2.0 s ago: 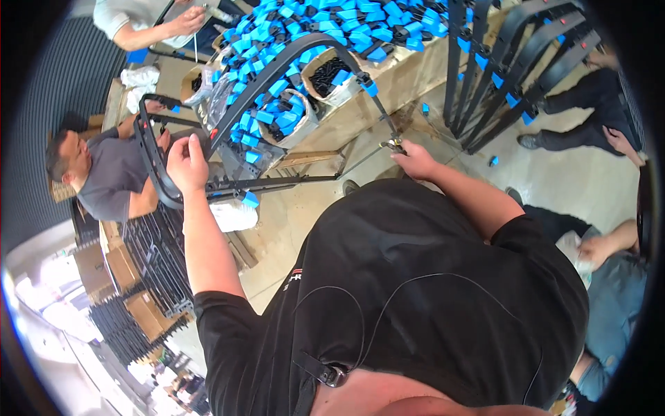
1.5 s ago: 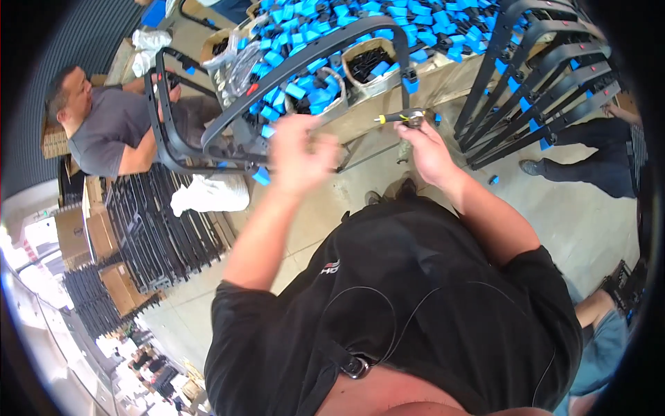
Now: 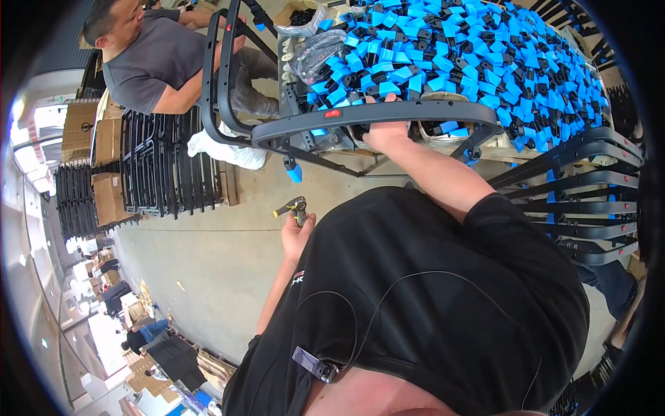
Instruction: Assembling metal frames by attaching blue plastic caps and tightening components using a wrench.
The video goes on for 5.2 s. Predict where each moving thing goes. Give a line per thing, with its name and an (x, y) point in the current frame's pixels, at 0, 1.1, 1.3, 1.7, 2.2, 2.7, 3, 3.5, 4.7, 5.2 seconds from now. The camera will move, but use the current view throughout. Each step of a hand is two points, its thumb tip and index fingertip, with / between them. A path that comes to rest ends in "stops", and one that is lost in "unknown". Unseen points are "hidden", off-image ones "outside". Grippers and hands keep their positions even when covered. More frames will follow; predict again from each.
silver ratchet wrench: (300, 213) (256, 82) (252, 86) (254, 86) (254, 87) (251, 89) (253, 89) (253, 87) (249, 89) (250, 92)
yellow and black T-handle hex key: (290, 207) (241, 67) (237, 71) (239, 72) (237, 71) (233, 75) (236, 74) (239, 71) (236, 74) (232, 75)
handful of blue plastic caps: hidden hidden hidden hidden hidden hidden hidden (422, 99) (444, 73) hidden
left hand: (310, 214)/(307, 218) (278, 81)/(278, 82) (277, 85)/(275, 85) (278, 84)/(278, 84) (278, 84)/(277, 86) (278, 84)/(276, 86) (281, 86)/(279, 87) (280, 84)/(279, 84) (275, 88)/(274, 85) (263, 85)/(266, 85)
right hand: (368, 135)/(372, 99) (381, 127)/(383, 106) (395, 88)/(401, 85) (449, 51)/(449, 59) (369, 132)/(350, 107) (376, 115)/(380, 95) (436, 39)/(454, 40) (411, 105)/(412, 91) (439, 63)/(454, 65) (410, 164)/(410, 156)

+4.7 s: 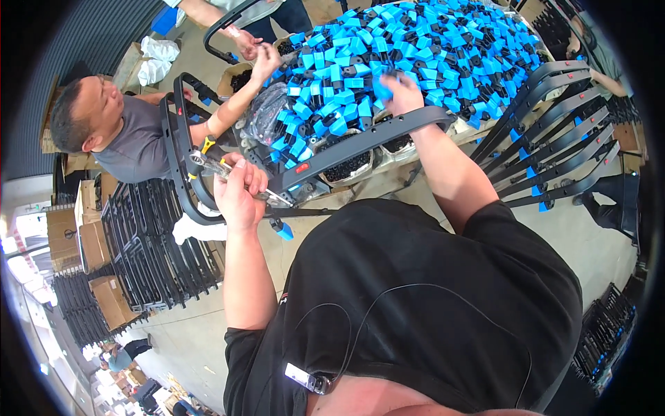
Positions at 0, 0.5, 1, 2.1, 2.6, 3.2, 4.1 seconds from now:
silver ratchet wrench: (218, 168) (220, 172) (228, 172) (397, 221) (407, 182) (412, 207) (390, 223)
yellow and black T-handle hex key: (203, 158) (200, 160) (201, 158) (383, 210) (391, 173) (401, 198) (380, 213)
left hand: (242, 161)/(240, 158) (230, 161)/(233, 161) (225, 154)/(237, 158) (381, 238)/(379, 227) (356, 223)/(349, 215) (290, 208)/(285, 212) (301, 211)/(287, 202)
right hand: (376, 82)/(390, 78) (385, 185)/(382, 178) (432, 221)/(433, 217) (376, 223)/(366, 214) (392, 186)/(390, 191) (397, 208)/(402, 214) (377, 224)/(381, 224)

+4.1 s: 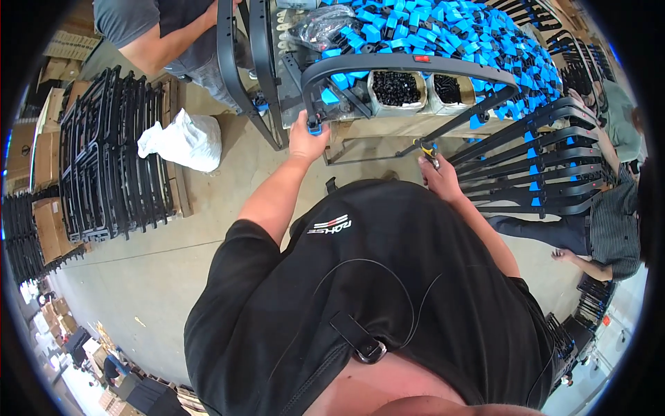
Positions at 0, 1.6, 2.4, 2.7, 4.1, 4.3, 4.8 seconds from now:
silver ratchet wrench: (433, 162) (452, 134) (469, 136) (483, 134) (489, 124) (480, 126) (493, 123)
yellow and black T-handle hex key: (426, 150) (487, 118) (482, 116) hidden (496, 112) stops
left hand: (329, 129)/(315, 116) (466, 121)/(453, 113) (481, 128)/(471, 121) (490, 133)/(483, 133) (499, 117)/(503, 122) (478, 145)/(475, 146) (492, 110)/(498, 117)
right hand: (421, 160)/(421, 162) (494, 113)/(488, 121) (490, 111)/(480, 115) (491, 115)/(481, 111) (489, 105)/(492, 121) (488, 106)/(489, 121) (486, 111)/(478, 113)

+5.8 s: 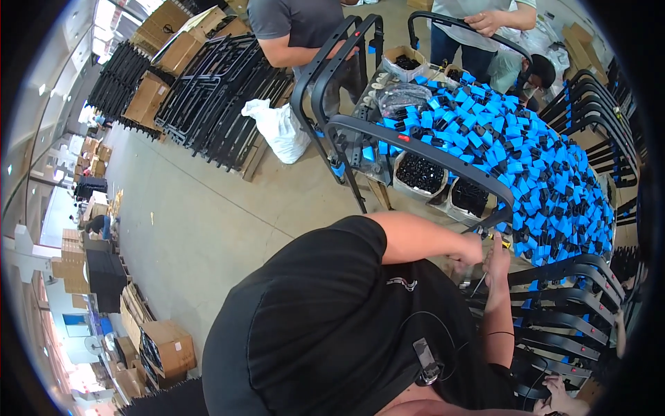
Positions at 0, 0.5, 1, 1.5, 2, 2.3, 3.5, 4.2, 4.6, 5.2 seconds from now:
silver ratchet wrench: (473, 255) (466, 250) (465, 248) (470, 256) (466, 253) (463, 237) (413, 180) stops
yellow and black T-handle hex key: (499, 242) (497, 239) (505, 242) (502, 242) (501, 243) (499, 241) (431, 181) (431, 175) stops
left hand: (472, 263)/(468, 264) (466, 255)/(461, 241) (465, 250)/(458, 234) (469, 256)/(461, 252) (465, 254)/(458, 242) (464, 233)/(461, 233) (374, 166)/(375, 159) (406, 161)/(393, 141) stops
right hand: (498, 234)/(494, 251) (487, 239)/(481, 249) (484, 263)/(479, 270) (478, 263)/(476, 267) (478, 262)/(477, 264) (488, 246)/(486, 247) (431, 183)/(428, 193) (473, 225)/(486, 235) (468, 238)/(472, 253) (469, 238)/(478, 240)

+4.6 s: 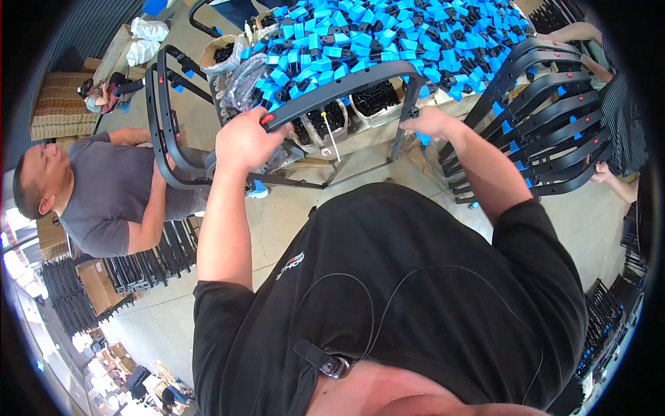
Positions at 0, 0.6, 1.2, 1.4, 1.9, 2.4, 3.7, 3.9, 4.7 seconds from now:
left hand: (286, 129)/(266, 128) (287, 128)/(266, 128) (277, 130)/(260, 128) (272, 132)/(257, 131) (278, 129)/(262, 122) (279, 134)/(263, 128) (208, 185)/(197, 184) (195, 161)/(180, 158) (186, 144)/(181, 148)
right hand: (407, 128)/(423, 135) (409, 128)/(417, 120) (402, 125)/(410, 111) (400, 117)/(409, 110) (400, 121)/(413, 105) (408, 122)/(413, 106) (406, 161)/(405, 154) (419, 188)/(420, 180) (435, 244)/(438, 247)

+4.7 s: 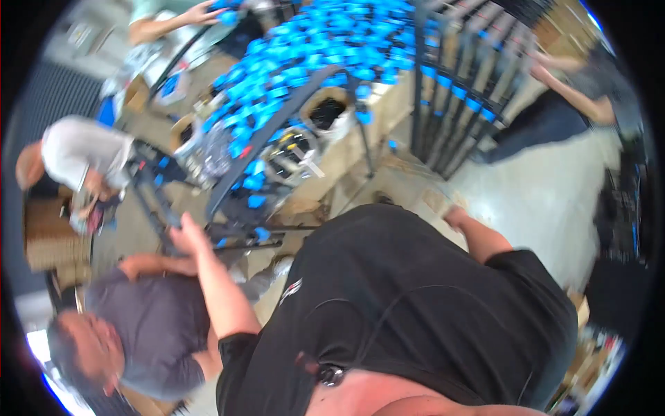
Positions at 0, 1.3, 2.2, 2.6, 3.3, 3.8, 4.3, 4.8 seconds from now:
black U-shaped metal frame with red button: (156, 198) (190, 270) (292, 357) (292, 335) (314, 220) (293, 162) (281, 156) (282, 156)
left hand: (185, 214)/(182, 221) (266, 320)/(265, 327) (370, 354)/(370, 359) (394, 329)/(382, 321) (248, 308)/(240, 302) (215, 226)/(225, 232) stops
right hand: (445, 220)/(449, 222) (431, 155)/(432, 157) (374, 251)/(373, 246) (361, 319)/(362, 310) (381, 167)/(383, 150) (347, 95)/(358, 99) (333, 83)/(343, 83) (307, 178)/(308, 155)

